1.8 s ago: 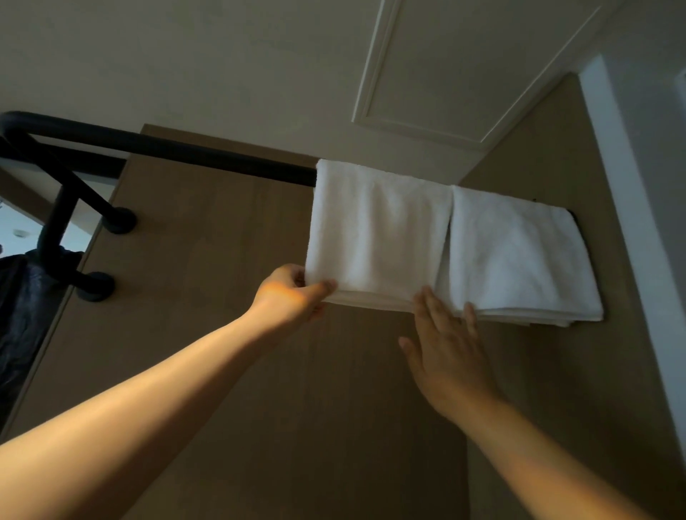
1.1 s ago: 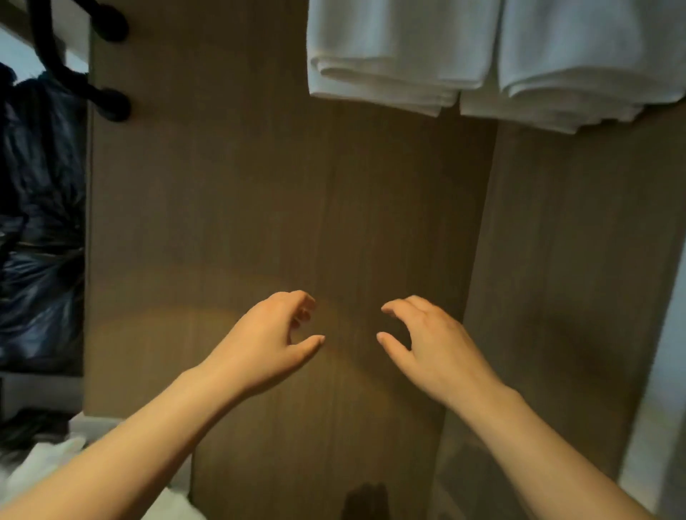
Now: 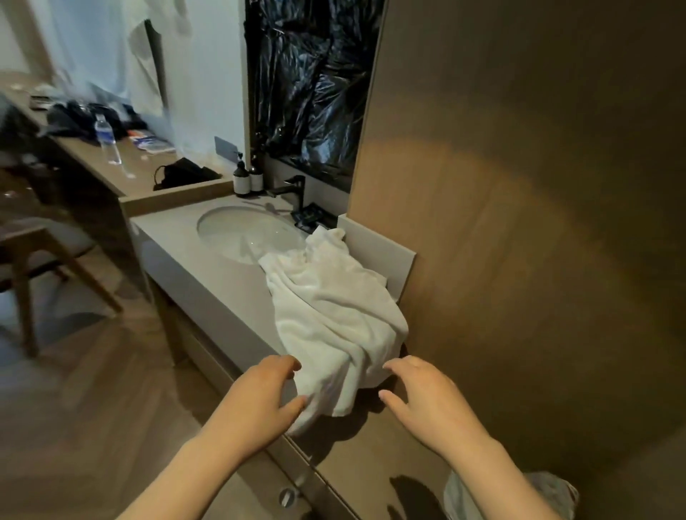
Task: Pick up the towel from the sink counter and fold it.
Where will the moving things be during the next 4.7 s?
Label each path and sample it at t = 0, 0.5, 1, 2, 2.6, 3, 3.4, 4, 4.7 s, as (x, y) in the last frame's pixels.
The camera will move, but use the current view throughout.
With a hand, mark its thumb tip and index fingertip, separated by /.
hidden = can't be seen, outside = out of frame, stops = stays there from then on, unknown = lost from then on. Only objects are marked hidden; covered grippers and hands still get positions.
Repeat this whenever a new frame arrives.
white hand towel: (332, 306) (332, 306) (332, 306) (332, 306) (321, 299) (324, 285) (331, 260) (336, 257) (320, 275)
left hand: (313, 394)/(309, 357) (264, 332)/(264, 307) (285, 268)/(284, 255) (316, 258)/(319, 257) (316, 254)/(305, 254) (325, 226)/(320, 228) (327, 200)/(313, 203) (332, 197)/(320, 202) (307, 227)/(292, 227)
right hand: (375, 384)/(376, 350) (328, 326)/(335, 310) (340, 279)/(347, 271) (339, 264)/(351, 264) (329, 257)/(336, 259) (337, 252)/(341, 257) (358, 212)/(357, 226) (378, 205)/(375, 218) (338, 230)/(334, 240)

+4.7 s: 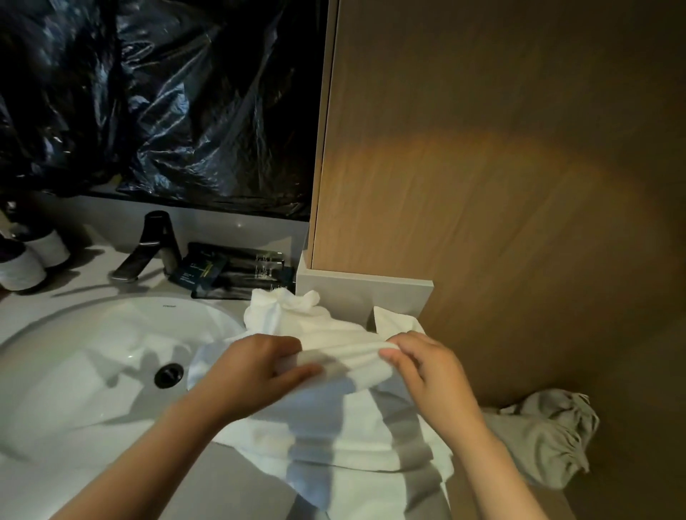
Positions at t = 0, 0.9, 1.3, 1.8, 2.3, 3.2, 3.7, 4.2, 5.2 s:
white hand towel: (338, 391) (343, 396) (352, 376) (346, 365) (336, 342) (360, 352) (365, 346) (377, 315) (382, 343)
left hand: (319, 362)/(277, 368) (332, 351)/(317, 349) (297, 334)/(263, 338) (302, 273)/(303, 290) (242, 217)/(249, 219) (343, 265)/(349, 228) (344, 233)/(347, 242) (304, 165)/(311, 175) (397, 267)/(401, 270)
right hand: (384, 343)/(389, 364) (355, 343)/(353, 311) (414, 283)/(411, 287) (368, 296)/(376, 286) (422, 260)/(419, 275) (400, 258)/(400, 280) (411, 273)/(418, 291) (465, 222)/(468, 236) (414, 256)/(407, 266)

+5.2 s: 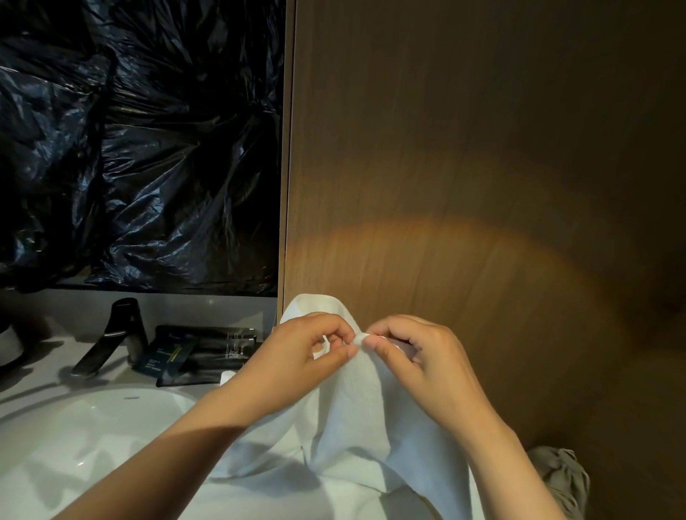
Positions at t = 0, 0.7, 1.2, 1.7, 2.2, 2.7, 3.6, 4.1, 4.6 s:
white hand towel: (348, 423) (348, 372) (338, 408) (341, 420) (353, 386) (346, 431) (306, 455) (310, 466) (311, 472)
left hand: (355, 346)/(358, 348) (296, 215)/(300, 234) (291, 303)/(287, 305) (352, 329)/(353, 340) (339, 271)/(344, 282) (364, 327)/(361, 305) (293, 390)/(291, 384) (322, 379)/(322, 373) (334, 393)/(336, 378)
right hand: (367, 336)/(363, 345) (430, 287)/(421, 299) (404, 330)/(404, 343) (383, 332)/(386, 339) (452, 307)/(451, 332) (419, 340)/(421, 338) (356, 396)/(353, 409) (349, 385)/(347, 391) (347, 382)/(341, 386)

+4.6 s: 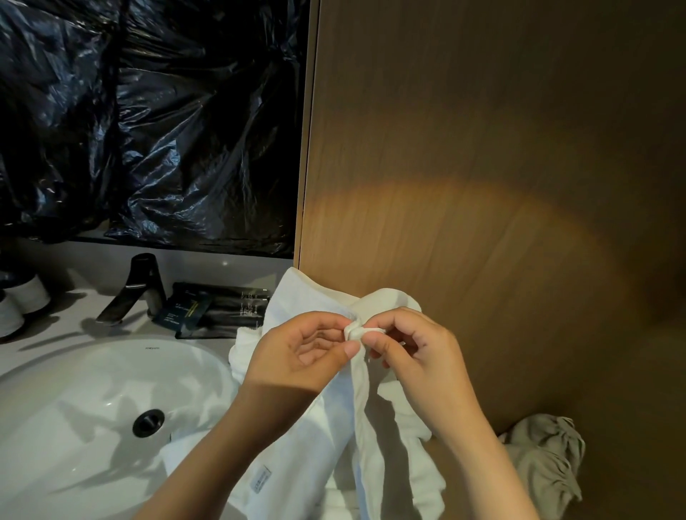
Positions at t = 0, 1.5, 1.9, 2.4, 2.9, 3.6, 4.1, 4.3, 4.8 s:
white hand towel: (330, 413) (297, 353) (309, 363) (290, 367) (343, 306) (322, 338) (367, 261) (390, 216) (381, 235)
left hand: (353, 342)/(355, 329) (304, 209)/(321, 202) (298, 217)/(322, 220) (282, 190)/(299, 195) (358, 159)/(328, 162) (317, 197)/(306, 206) (305, 104)/(285, 119) (307, 41)/(290, 61) (313, 57)/(289, 77)
right hand: (365, 333)/(360, 337) (340, 247)/(337, 269) (351, 269)/(348, 287) (355, 310)/(372, 344) (440, 179)/(430, 190) (419, 318)/(416, 326) (534, 175)/(534, 175) (584, 96)/(574, 97) (578, 113)/(575, 105)

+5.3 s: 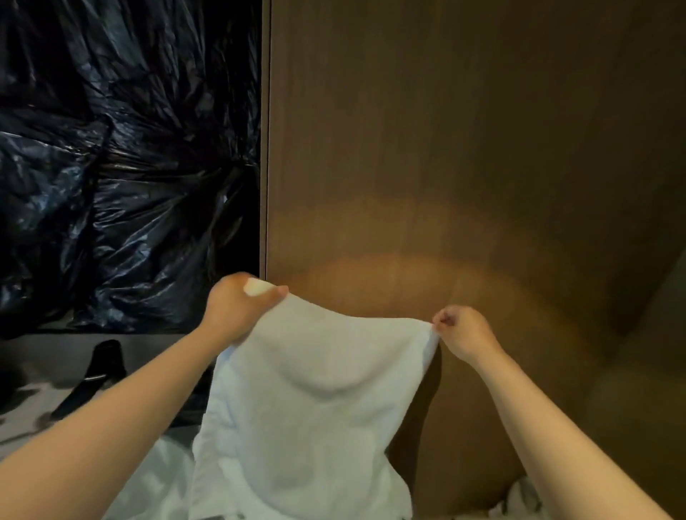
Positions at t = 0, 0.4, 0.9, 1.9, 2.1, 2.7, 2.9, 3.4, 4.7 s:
white hand towel: (311, 407) (298, 435) (298, 427) (325, 413) (331, 407) (330, 373) (337, 390) (352, 390) (371, 408)
left hand: (285, 285)/(266, 291) (308, 348)/(301, 331) (309, 372)/(302, 358) (307, 366)/(290, 387) (307, 369)/(280, 391) (287, 308)/(287, 319) (299, 347)/(276, 362) (284, 362)/(278, 377) (268, 415)/(253, 415)
right hand: (435, 321)/(431, 325) (362, 356)/(355, 347) (336, 358)/(328, 371) (351, 281)/(351, 288) (360, 265)/(358, 272) (429, 210)/(421, 219) (426, 234)/(419, 241) (437, 232)/(431, 241) (448, 257)/(442, 267)

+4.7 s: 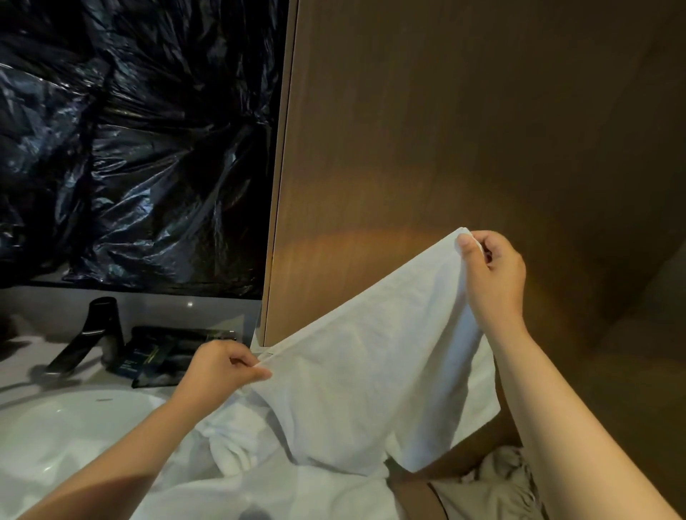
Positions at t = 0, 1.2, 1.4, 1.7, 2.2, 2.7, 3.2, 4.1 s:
white hand towel: (375, 375) (348, 345) (348, 328) (340, 347) (348, 390) (351, 398) (373, 381) (397, 374)
left hand: (270, 377)/(256, 377) (246, 227)/(250, 230) (251, 226)/(254, 218) (311, 246)/(316, 238) (364, 325)/(371, 314) (342, 364)/(343, 356) (347, 374)/(346, 378) (312, 379)/(307, 385)
right hand: (464, 233)/(456, 244) (500, 269)/(488, 280) (495, 276)/(486, 289) (457, 282)/(456, 276) (388, 332)/(375, 321) (383, 342)/(369, 343) (417, 299)/(403, 305) (463, 249)/(448, 254)

